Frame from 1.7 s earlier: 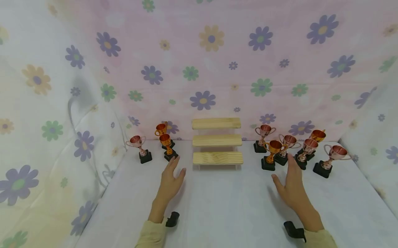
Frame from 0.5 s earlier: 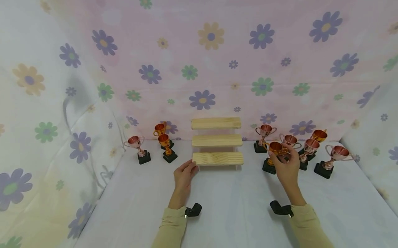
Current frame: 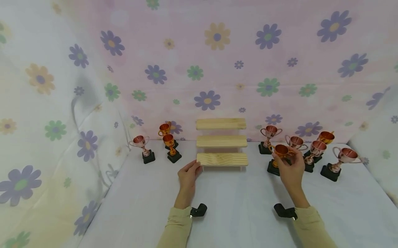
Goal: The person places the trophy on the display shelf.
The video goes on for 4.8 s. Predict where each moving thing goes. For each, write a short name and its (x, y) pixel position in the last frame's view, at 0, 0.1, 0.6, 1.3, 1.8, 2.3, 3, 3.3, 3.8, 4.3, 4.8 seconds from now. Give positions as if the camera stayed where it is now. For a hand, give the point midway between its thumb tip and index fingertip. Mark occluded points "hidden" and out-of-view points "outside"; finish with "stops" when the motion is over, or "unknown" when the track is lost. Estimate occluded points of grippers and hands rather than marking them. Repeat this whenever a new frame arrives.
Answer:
gold trophy with black base: (278, 158) (278, 159) (272, 165) (240, 149) (227, 116) (220, 112) (206, 112) (202, 111) stops
right hand: (276, 151) (275, 152) (268, 162) (236, 147) (224, 108) (214, 101) (201, 102) (196, 101) (195, 100) (195, 101) (202, 105)

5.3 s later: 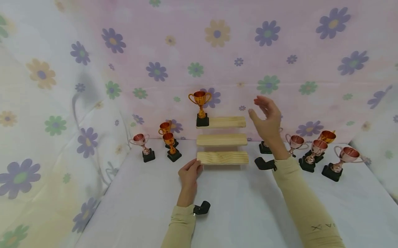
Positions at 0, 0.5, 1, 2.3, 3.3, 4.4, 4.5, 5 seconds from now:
rose-pink trophy with black base: (267, 143) (267, 143) (267, 143) (264, 140) (256, 142) (238, 125) (235, 120) (223, 109)
right hand: (249, 104) (277, 117) (266, 123) (258, 130) (251, 139) (234, 121) (232, 116) (222, 100)

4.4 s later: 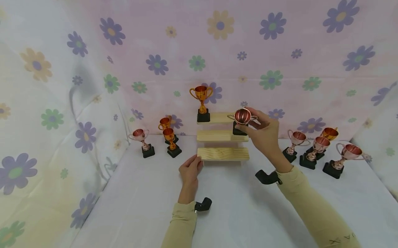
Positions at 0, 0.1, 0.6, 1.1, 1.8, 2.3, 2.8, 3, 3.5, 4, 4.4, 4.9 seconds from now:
rose-pink trophy with black base: (241, 121) (239, 116) (227, 105) (222, 107) (221, 104) stops
right hand: (236, 117) (234, 112) (224, 95) (218, 95) (214, 93) (214, 93) (217, 100) (226, 101) (255, 101) (283, 120) (349, 129) (383, 151)

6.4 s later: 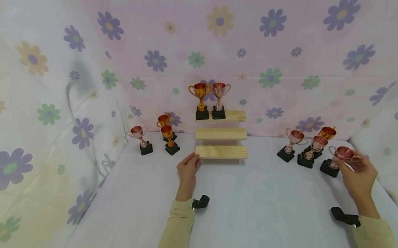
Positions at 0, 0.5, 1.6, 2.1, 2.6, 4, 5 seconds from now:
rose-pink trophy with black base: (338, 161) (317, 166) (276, 164) (259, 147) (251, 111) (237, 100) (238, 100)
right hand: (335, 154) (313, 162) (271, 160) (257, 141) (251, 105) (234, 91) (234, 95)

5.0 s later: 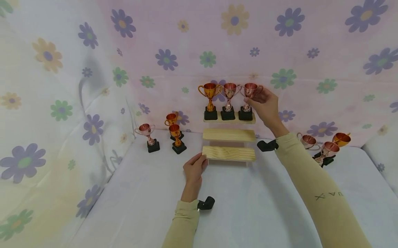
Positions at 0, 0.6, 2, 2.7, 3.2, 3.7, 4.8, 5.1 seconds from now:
gold trophy with black base: (338, 143) (338, 143) (338, 143) (338, 143) (338, 144) (340, 147) (356, 157) (364, 163)
right hand: (244, 96) (267, 88) (356, 133) (340, 135) (338, 131) (339, 135) (359, 147) (368, 155)

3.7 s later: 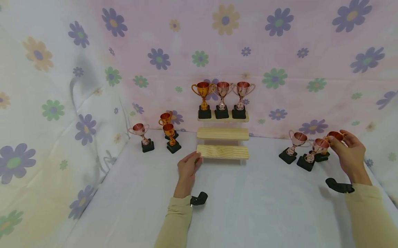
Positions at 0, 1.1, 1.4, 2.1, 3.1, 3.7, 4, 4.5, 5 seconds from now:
gold trophy with black base: (330, 144) (345, 154) (352, 160) (318, 176) (241, 146) (216, 126) (208, 122) (203, 120) (204, 120)
right hand: (329, 133) (348, 144) (356, 152) (323, 174) (243, 140) (214, 118) (204, 112) (199, 110) (199, 113)

